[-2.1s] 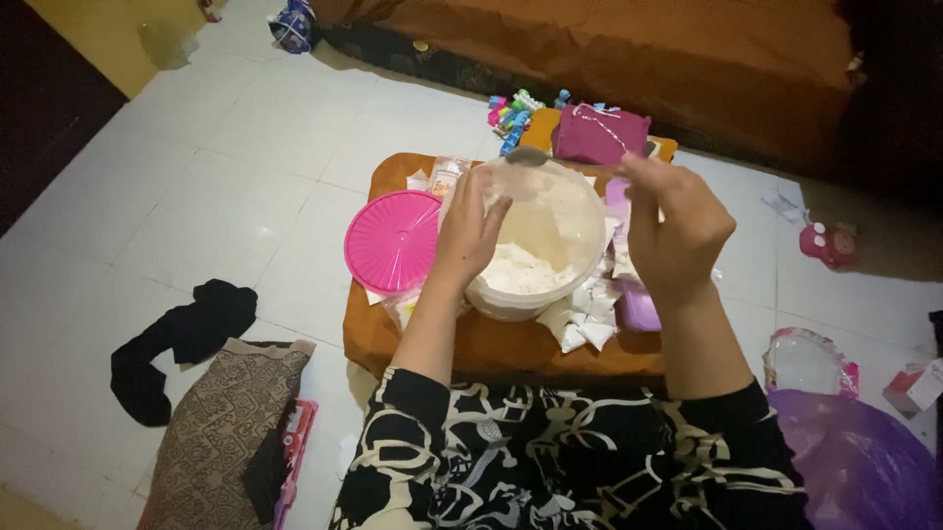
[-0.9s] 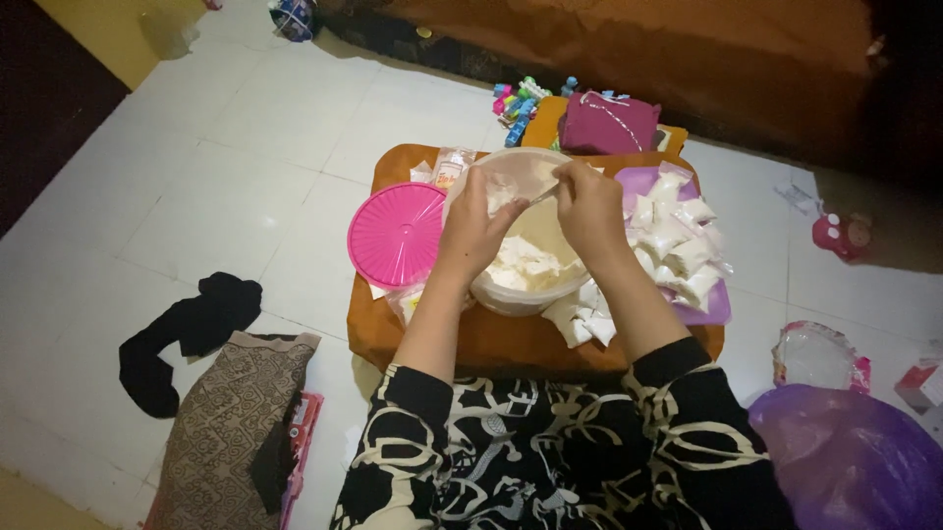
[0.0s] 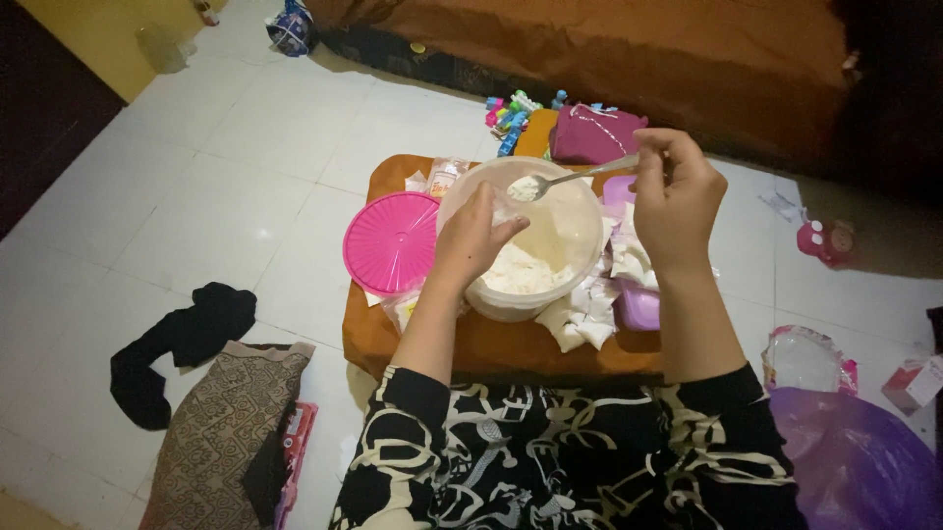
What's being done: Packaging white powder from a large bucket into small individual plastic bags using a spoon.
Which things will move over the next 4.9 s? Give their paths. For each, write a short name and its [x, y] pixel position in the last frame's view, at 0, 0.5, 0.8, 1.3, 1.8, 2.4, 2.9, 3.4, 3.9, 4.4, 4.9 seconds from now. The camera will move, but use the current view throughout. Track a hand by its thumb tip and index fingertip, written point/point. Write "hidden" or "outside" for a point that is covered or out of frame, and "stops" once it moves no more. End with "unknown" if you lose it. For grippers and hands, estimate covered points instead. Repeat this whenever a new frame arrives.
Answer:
metal spoon: [578, 175] [535, 206] [538, 195] [559, 205] [566, 194] [575, 183] [566, 183] [530, 206] [572, 183] [529, 259] [535, 210]
left hand: [526, 222]/[497, 208] [525, 222]/[499, 205] [523, 217]/[502, 197] [509, 202]/[488, 189] [524, 207]/[492, 182] [523, 213]/[497, 189] [520, 216]/[496, 173] [514, 211]/[492, 168] [505, 202]/[492, 163] [513, 201]/[492, 160] [513, 201]/[491, 160]
right hand: [651, 153]/[637, 138] [564, 190]/[545, 194] [582, 188]/[558, 188] [590, 185]/[578, 181] [532, 231]/[521, 224] [638, 169]/[621, 156] [627, 164]/[614, 154] [574, 202]/[546, 208] [611, 173]/[598, 174] [544, 233]/[539, 234] [564, 197]/[552, 190]

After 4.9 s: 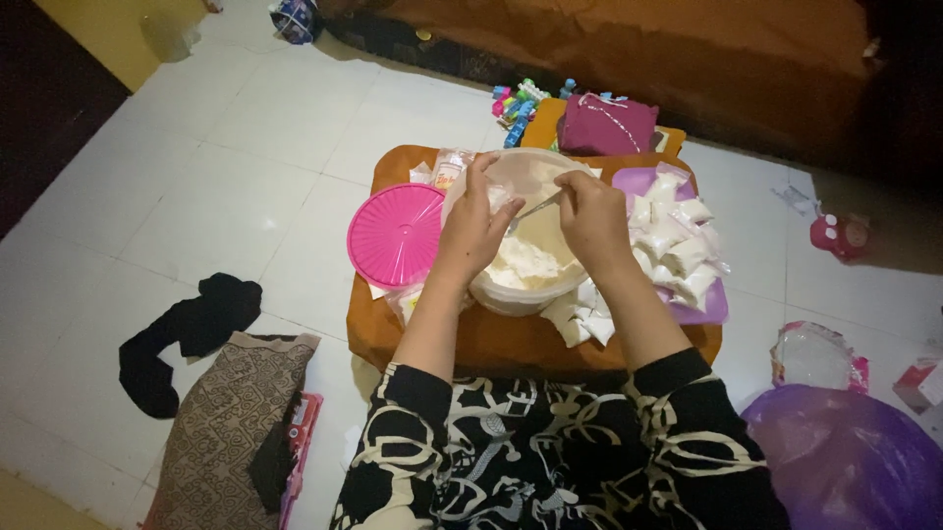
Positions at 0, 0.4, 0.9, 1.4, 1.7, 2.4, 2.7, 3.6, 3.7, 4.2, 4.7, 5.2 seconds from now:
metal spoon: [541, 205] [575, 187] [599, 182] [573, 181] [542, 204] [585, 183] [541, 219] hidden hidden hidden hidden hidden
small clear plastic bag: [500, 194] [500, 198] [503, 203] [508, 204] [505, 207] [498, 199] [498, 197] [502, 199] [503, 200] [521, 202] [524, 211] [524, 210]
left hand: [519, 196]/[496, 154] [520, 199]/[495, 155] [522, 206]/[498, 158] [524, 214]/[500, 157] [523, 213]/[502, 154] [517, 199]/[493, 148] [518, 196]/[495, 146] [519, 203]/[497, 152] [518, 205]/[497, 151] [525, 210]/[506, 173] [517, 204]/[513, 201] [513, 201]/[508, 202]
right hand: [570, 192]/[558, 185] [618, 185]/[604, 172] [669, 176]/[657, 162] [642, 165]/[625, 154] [577, 194]/[557, 193] [609, 181]/[588, 173] [567, 213]/[557, 220] [545, 218]/[537, 205] [536, 196]/[534, 189] [541, 195]/[541, 194] [543, 206]/[540, 203] [539, 199]/[544, 197]

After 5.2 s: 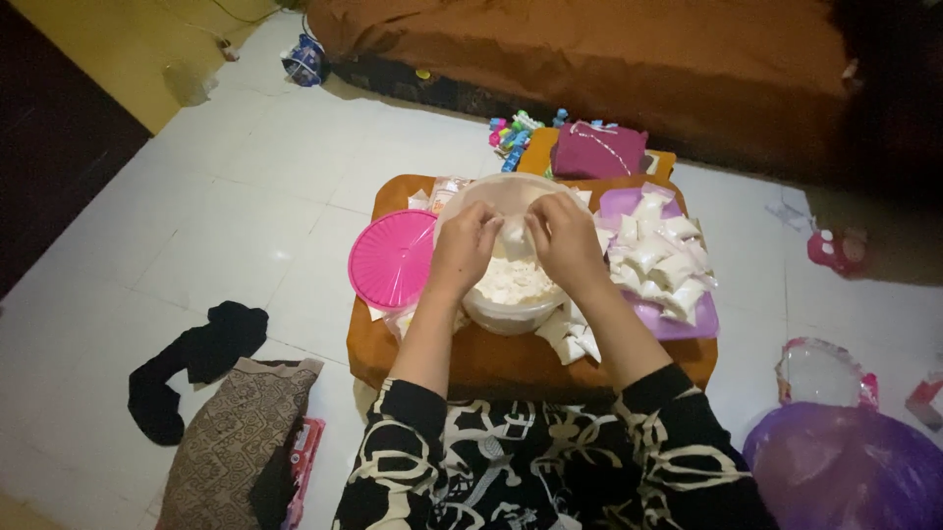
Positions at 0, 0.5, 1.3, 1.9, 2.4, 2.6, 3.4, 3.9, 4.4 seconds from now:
left hand: [502, 221]/[497, 223] [500, 217]/[497, 220] [504, 215]/[502, 220] [499, 219]/[499, 201] [498, 221]/[488, 204] [499, 219]/[487, 203] [509, 231]/[491, 214] [497, 220]/[476, 207] [508, 227]/[489, 202]

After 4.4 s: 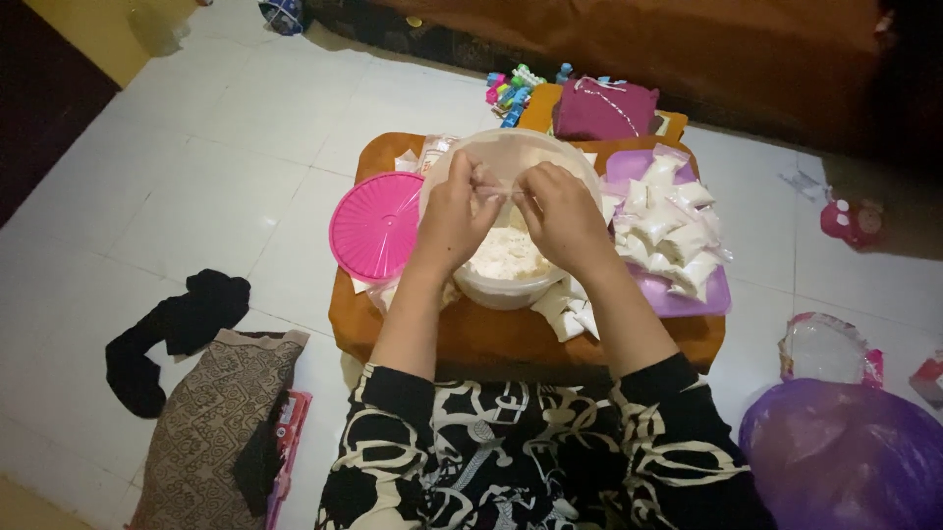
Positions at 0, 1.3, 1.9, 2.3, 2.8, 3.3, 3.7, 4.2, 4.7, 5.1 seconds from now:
small clear plastic bag: [502, 205] [597, 166] [609, 236] hidden hidden hidden hidden hidden hidden hidden
pack of plastic bags with yellow label: [383, 296] [383, 296] [383, 296] [383, 296] [383, 296] [419, 301] [397, 292] [398, 294] [404, 295] [406, 291]
left hand: [501, 200]/[480, 172] [499, 192]/[465, 176] [501, 195]/[474, 178] [484, 180]/[462, 172] [382, 240]/[357, 242] [411, 310]/[384, 282] [392, 312]/[381, 309] [398, 319]/[395, 320] [402, 320]/[398, 324] [391, 310]/[386, 316]
right hand: [515, 195]/[517, 192] [629, 150]/[626, 155] [621, 222]/[621, 209] [539, 210]/[543, 198] [511, 236]/[523, 234] [518, 234]/[523, 238] [519, 227]/[524, 224] [432, 282]/[431, 280] [430, 282]/[434, 280] [466, 227]/[467, 232]

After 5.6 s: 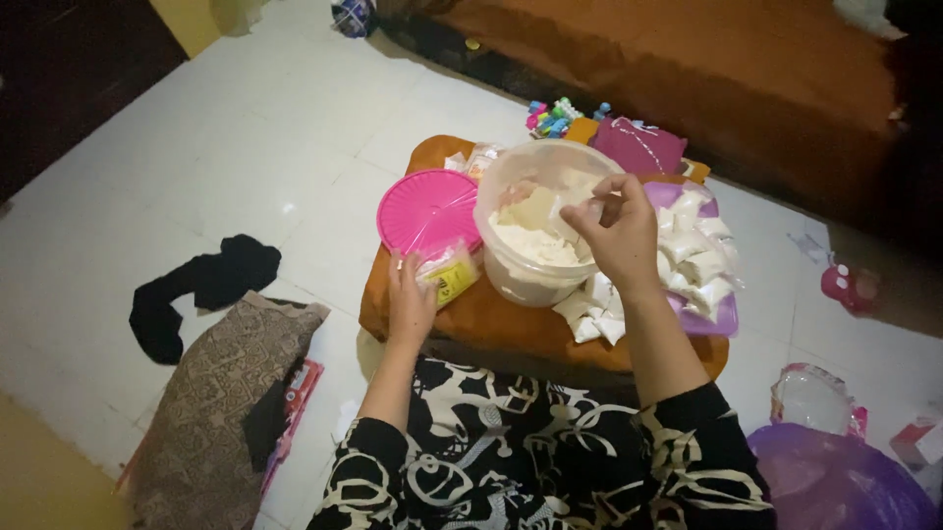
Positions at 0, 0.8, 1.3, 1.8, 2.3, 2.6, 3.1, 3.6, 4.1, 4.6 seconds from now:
pack of plastic bags with yellow label: [448, 275] [436, 255] stops
small clear plastic bag: [578, 206] [570, 206] [572, 189] [555, 181] [565, 193] [560, 195] [559, 193] [560, 196] [564, 191] [561, 199]
left hand: [437, 284]/[419, 254] [585, 212]/[549, 161] [548, 196]/[554, 173] [543, 181]/[537, 160] [558, 201]/[559, 176] [552, 202]/[554, 171] [548, 199]/[535, 175] [546, 203]/[532, 178] [550, 205]/[547, 183] [562, 223]/[563, 184]
right hand: [569, 210]/[602, 194] [584, 213]/[585, 190] [592, 188]/[612, 177] [576, 198]/[597, 168] [562, 209]/[593, 182] [561, 215]/[590, 189] [562, 210]/[591, 190] [568, 202]/[599, 187] [577, 195]/[598, 191] [576, 199]/[597, 193]

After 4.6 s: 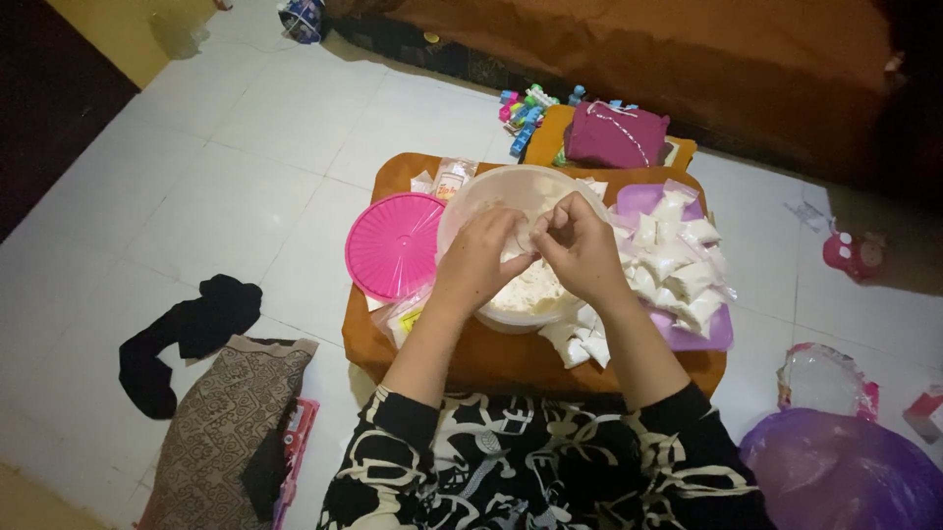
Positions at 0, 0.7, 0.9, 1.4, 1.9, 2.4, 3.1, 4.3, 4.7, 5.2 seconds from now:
small clear plastic bag: [523, 237] [521, 241] [525, 229] [515, 213] [519, 237] [518, 241] [520, 241] [501, 220] [500, 220] [493, 219]
left hand: [528, 261]/[523, 221] [540, 274]/[517, 222] [524, 243]/[518, 211] [476, 220]/[494, 187] [526, 258]/[530, 217] [527, 263]/[520, 227] [534, 265]/[528, 226] [530, 233]/[498, 207] stops
right hand: [538, 234]/[559, 228] [558, 242]/[533, 241] [558, 236]/[533, 224] [561, 226]/[541, 210] [528, 243]/[528, 227] [526, 250]/[524, 238] [525, 250]/[528, 234] [568, 269]/[568, 270] [558, 266]/[551, 263] [554, 208]/[549, 196]

